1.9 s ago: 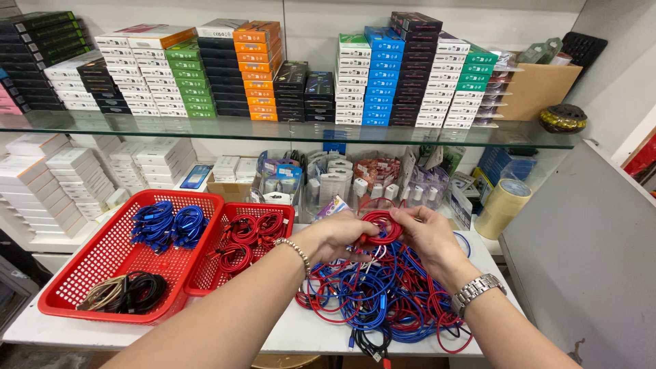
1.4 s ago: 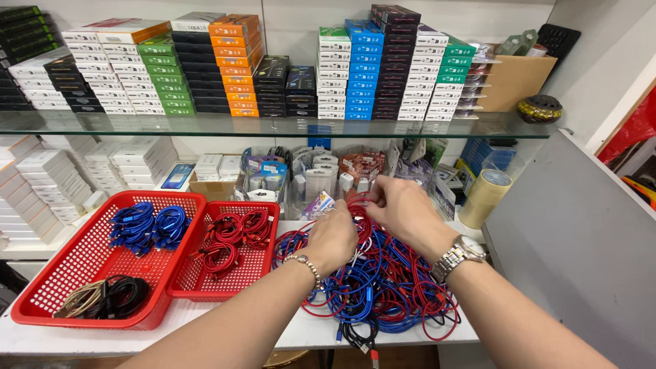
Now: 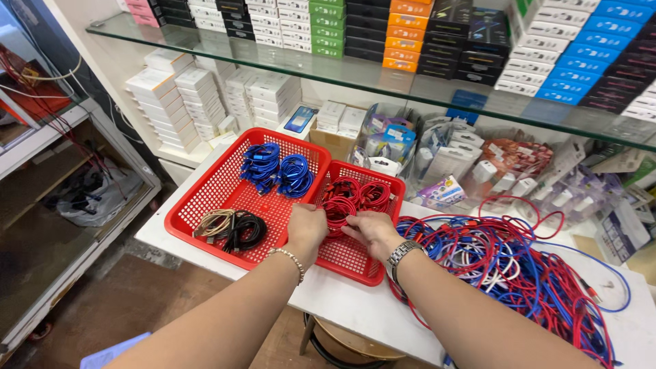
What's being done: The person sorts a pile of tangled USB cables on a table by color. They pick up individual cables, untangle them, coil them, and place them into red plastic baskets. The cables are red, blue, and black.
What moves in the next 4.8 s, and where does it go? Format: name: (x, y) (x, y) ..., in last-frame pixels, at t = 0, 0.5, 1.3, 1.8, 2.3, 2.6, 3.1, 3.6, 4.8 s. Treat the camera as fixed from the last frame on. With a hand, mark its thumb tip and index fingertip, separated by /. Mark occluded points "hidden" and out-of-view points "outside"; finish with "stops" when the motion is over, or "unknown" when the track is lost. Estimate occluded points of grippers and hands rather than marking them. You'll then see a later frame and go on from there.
black USB cable: (453, 349) (453, 349) (453, 349) (453, 349) (453, 349) (453, 349) (453, 349) (453, 349) (535, 237)
tangled pile of red and blue cables: (502, 275) (502, 275) (502, 275) (512, 293) (519, 294) (543, 293) (570, 300) (561, 308) (562, 341)
left hand: (321, 213)/(317, 210) (330, 222)/(325, 217) (492, 232)/(487, 231) (528, 329)/(518, 269) (469, 297)/(497, 254) (470, 262)/(498, 232) (563, 225)/(597, 210) (468, 262)/(505, 231) (553, 237)/(538, 234)
right hand: (349, 216)/(350, 215) (346, 214)/(353, 212) (532, 257)/(535, 254) (543, 355)/(559, 288) (598, 319)/(609, 301) (638, 313)/(645, 295) (595, 323)/(591, 294) (525, 332)/(517, 323) (587, 239)/(583, 246)

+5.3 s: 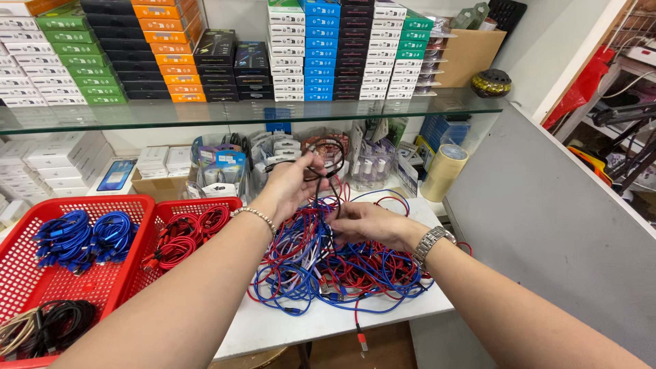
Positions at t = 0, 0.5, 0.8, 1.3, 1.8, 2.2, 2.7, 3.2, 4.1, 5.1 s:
black USB cable: (325, 164) (261, 150) (312, 183) (300, 198) (339, 186) (382, 200) (395, 183) (398, 171) (382, 179) (386, 218)
left hand: (310, 156)/(319, 166) (250, 151)/(265, 154) (277, 196)/(284, 205) (246, 184)/(257, 192) (229, 206)/(228, 211) (355, 213)/(358, 206) (289, 215)/(294, 216) (388, 178)/(390, 178) (317, 181)/(318, 191) (368, 216)/(367, 232)
right hand: (339, 227)/(335, 227) (327, 227)/(328, 235) (348, 180)/(348, 193) (377, 186)/(370, 197) (438, 156)/(434, 157) (399, 158)/(394, 155) (418, 162)/(401, 163) (412, 166)/(399, 180) (434, 207)/(428, 211) (402, 242)/(403, 245)

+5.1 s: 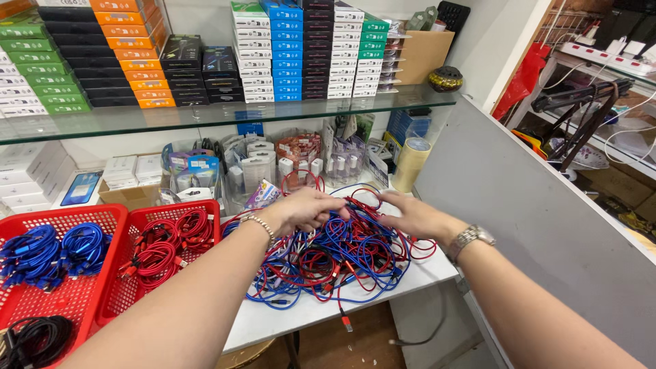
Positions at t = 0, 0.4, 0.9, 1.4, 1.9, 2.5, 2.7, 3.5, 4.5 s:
black USB cable: (359, 206) (361, 204) (315, 196) (301, 189) (275, 196) (253, 183) (237, 207) (290, 210) (332, 198)
left hand: (339, 202)/(341, 217) (313, 190)/(318, 205) (297, 190)/(302, 204) (274, 213)/(285, 219) (246, 202)/(251, 222) (237, 156)/(257, 156) (228, 157)/(247, 161) (292, 169)/(306, 176) (325, 196)/(322, 220)
right hand: (373, 222)/(374, 226) (407, 228)/(401, 218) (341, 194)/(336, 208) (333, 169)/(329, 182) (333, 184)/(335, 176) (271, 200)/(266, 213) (256, 248)/(241, 270) (304, 238)/(287, 256) (353, 192)/(344, 205)

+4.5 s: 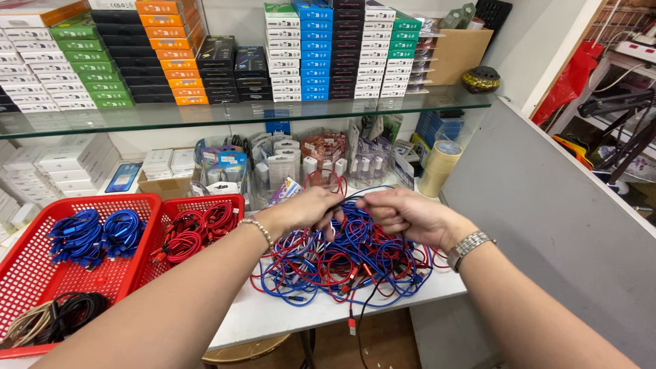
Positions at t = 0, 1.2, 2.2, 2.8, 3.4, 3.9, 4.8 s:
black USB cable: (348, 198) (336, 181) (354, 191) (361, 188) (340, 182) (308, 207) (59, 290)
left hand: (342, 196)/(338, 219) (345, 150)/(355, 163) (346, 188)/(347, 192) (352, 187)/(352, 190) (335, 182)/(332, 189) (296, 206)/(291, 204) (3, 298)/outside
right hand: (370, 193)/(360, 206) (334, 219)/(324, 230) (378, 199)/(370, 204) (386, 189)/(361, 195) (343, 200)/(346, 202) (319, 199)/(311, 197) (59, 277)/(59, 274)

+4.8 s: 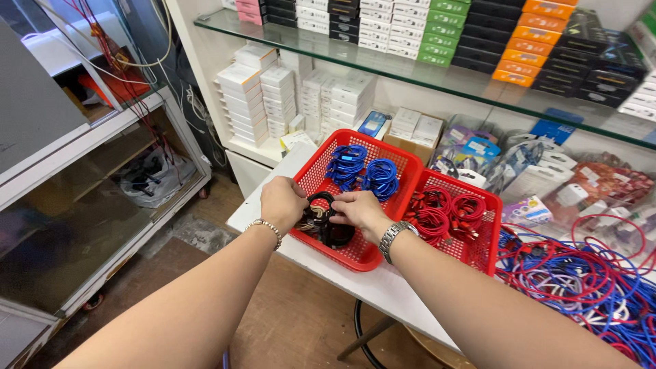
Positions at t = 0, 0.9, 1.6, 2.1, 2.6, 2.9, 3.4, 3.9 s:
black USB cable: (320, 209) (299, 221) stops
red multi-plug USB cable: hidden hidden hidden outside outside outside outside (655, 221)
left hand: (305, 202)/(301, 198) (420, 177)/(415, 177) outside outside outside outside outside (636, 198)/(647, 220)
right hand: (333, 203)/(330, 199) (421, 191)/(419, 191) outside outside outside outside outside outside

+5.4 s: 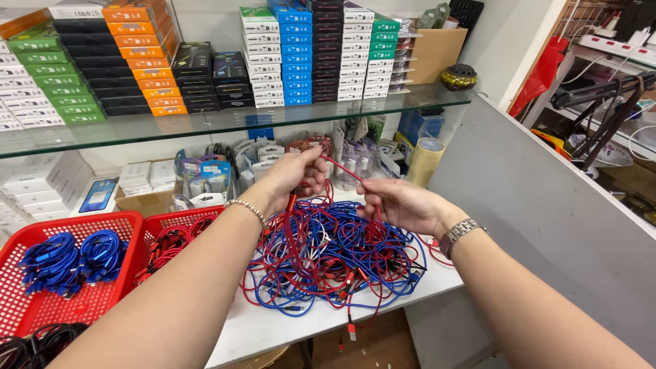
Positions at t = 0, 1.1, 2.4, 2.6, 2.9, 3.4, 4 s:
red multi-plug USB cable: (330, 164) (349, 189) (322, 145) (308, 163) (291, 176) (345, 181) (325, 183)
left hand: (319, 146)/(323, 171) (352, 180)/(347, 196) (295, 151)/(302, 173) (292, 119)/(309, 123) (299, 145)/(310, 159) (335, 137)/(347, 152) (329, 165)/(335, 188)
right hand: (364, 182)/(358, 192) (362, 195)/(351, 202) (379, 142)/(369, 147) (328, 206)/(321, 216) (307, 233)/(293, 254) (370, 174)/(367, 182) (374, 155)/(370, 166)

